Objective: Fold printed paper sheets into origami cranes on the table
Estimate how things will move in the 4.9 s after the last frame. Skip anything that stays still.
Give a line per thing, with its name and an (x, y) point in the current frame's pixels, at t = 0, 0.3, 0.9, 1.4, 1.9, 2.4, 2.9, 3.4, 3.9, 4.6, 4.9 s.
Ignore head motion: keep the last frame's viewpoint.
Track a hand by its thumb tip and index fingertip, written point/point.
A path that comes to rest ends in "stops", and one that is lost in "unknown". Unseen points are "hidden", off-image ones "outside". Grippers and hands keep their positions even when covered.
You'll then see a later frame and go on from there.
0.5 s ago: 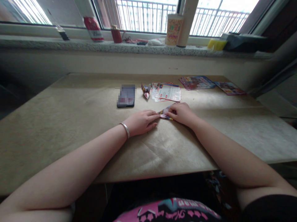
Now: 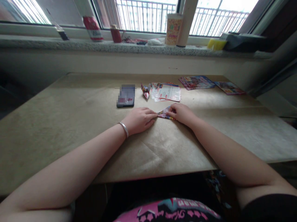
partly folded printed paper sheet: (166, 113) (167, 112) (165, 113) (164, 113) (164, 113) (164, 113) (164, 113) (161, 113) (166, 111) (164, 110) (162, 108)
left hand: (155, 121)/(158, 117) (154, 122)/(160, 118) (156, 124)/(160, 118) (156, 124)/(160, 118) (156, 123)/(159, 118) (155, 120)/(155, 120) (152, 120)/(152, 121) (153, 119)/(157, 117) (155, 121)/(159, 119) stops
right hand: (166, 113)/(170, 114) (168, 113)/(171, 114) (166, 114)/(168, 115) (166, 113)/(168, 115) (166, 114)/(169, 115) (166, 114)/(169, 115) (166, 114)/(168, 115) (162, 113)/(165, 115) (168, 113)/(169, 114) (165, 119)/(166, 117) (166, 115)/(162, 116)

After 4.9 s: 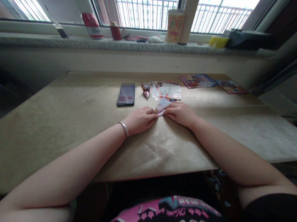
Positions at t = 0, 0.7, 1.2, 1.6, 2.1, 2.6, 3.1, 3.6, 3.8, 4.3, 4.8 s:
left hand: (155, 121)/(159, 118) (155, 120)/(159, 118) (152, 120)/(154, 121) (151, 120)/(153, 121) (150, 120)/(153, 120) (155, 121)/(160, 116) (154, 121)/(158, 119) (146, 120)/(150, 123) (145, 120)/(150, 123) (145, 119)/(154, 120) (147, 120)/(155, 120)
right hand: (166, 114)/(163, 115) (163, 116)/(159, 118) (172, 112)/(169, 115) (179, 111)/(175, 114) (183, 110)/(179, 114) (181, 107)/(177, 110) (168, 115)/(163, 116) (168, 116)/(164, 117) (167, 116)/(164, 117) (162, 119)/(155, 119) (165, 117)/(158, 117)

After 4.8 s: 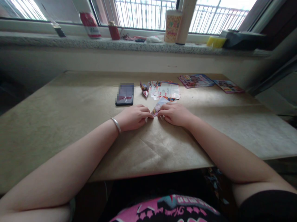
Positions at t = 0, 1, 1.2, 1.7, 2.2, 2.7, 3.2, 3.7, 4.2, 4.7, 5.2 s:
partly folded printed paper sheet: (160, 105) (161, 105) (161, 106) (162, 107) (163, 107) (161, 107) (155, 109) (155, 109) (156, 114) stops
left hand: (145, 119)/(154, 119) (150, 119)/(156, 117) (150, 119)/(156, 118) (149, 118)/(156, 118) (146, 118)/(149, 121) (144, 116)/(148, 119) (149, 117)/(154, 107) (148, 113)/(153, 108) (151, 117)/(152, 108) (146, 108)/(146, 92) (150, 115)/(149, 115)
right hand: (164, 116)/(157, 116) (166, 116)/(157, 116) (168, 115)/(159, 116) (175, 112)/(168, 115) (183, 109)/(178, 113) (174, 108)/(171, 107) (164, 113)/(159, 105) (164, 106)/(160, 107) (163, 117)/(165, 116) (165, 115)/(163, 113) (164, 116)/(166, 110)

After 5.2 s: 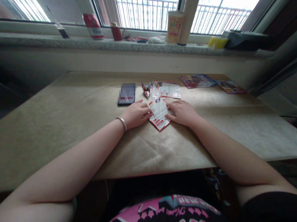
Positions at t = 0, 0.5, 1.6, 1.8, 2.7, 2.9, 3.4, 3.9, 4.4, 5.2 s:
partly folded printed paper sheet: (159, 114) (160, 114) (160, 114) (160, 114) (160, 111) (160, 110) (160, 105) (160, 107) (159, 105) (156, 111)
left hand: (152, 115)/(151, 115) (159, 122)/(159, 110) (149, 117)/(148, 114) (147, 115)/(145, 114) (149, 119)/(150, 114) (147, 116)/(148, 113) (146, 110)/(143, 113) (147, 111)/(146, 108) (143, 106)/(144, 102) (152, 128)/(156, 122)
right hand: (166, 116)/(168, 110) (157, 131)/(160, 107) (172, 114)/(168, 109) (174, 112)/(170, 110) (175, 114)/(171, 116) (175, 113)/(173, 115) (174, 109)/(174, 112) (171, 110)/(175, 111) (172, 110)/(174, 111) (170, 119)/(168, 121)

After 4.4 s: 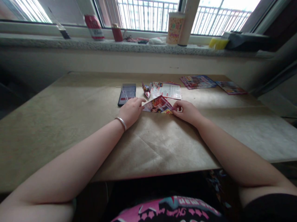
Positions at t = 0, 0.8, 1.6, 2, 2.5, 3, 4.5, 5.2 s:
partly folded printed paper sheet: (159, 105) (157, 112) (156, 107) (156, 107) (156, 108) (157, 106) stops
left hand: (143, 107)/(145, 103) (152, 129)/(157, 122) (149, 114)/(147, 115) (148, 112)/(147, 114) (147, 111)/(146, 112) (152, 116)/(152, 114) stops
right hand: (173, 111)/(174, 111) (170, 120)/(169, 121) (166, 116)/(165, 116) (165, 117)/(162, 116) (165, 116)/(161, 116) (166, 115)/(162, 115) (167, 114)/(164, 114) (168, 114)/(166, 114)

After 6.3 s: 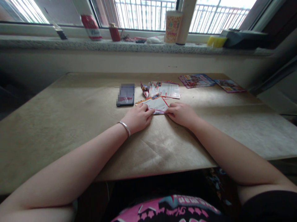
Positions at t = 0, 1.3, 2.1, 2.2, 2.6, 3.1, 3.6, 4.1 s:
left hand: (152, 116)/(155, 111) (155, 121)/(160, 112) (155, 121)/(160, 112) (156, 121)/(160, 112) (155, 121)/(160, 112) (156, 122)/(159, 112) (155, 122)/(161, 114) (154, 121)/(157, 116)
right hand: (167, 113)/(164, 114) (171, 113)/(167, 114) (176, 114)/(172, 115) (177, 114)/(173, 115) (179, 112)/(175, 115) (168, 115)/(163, 115) stops

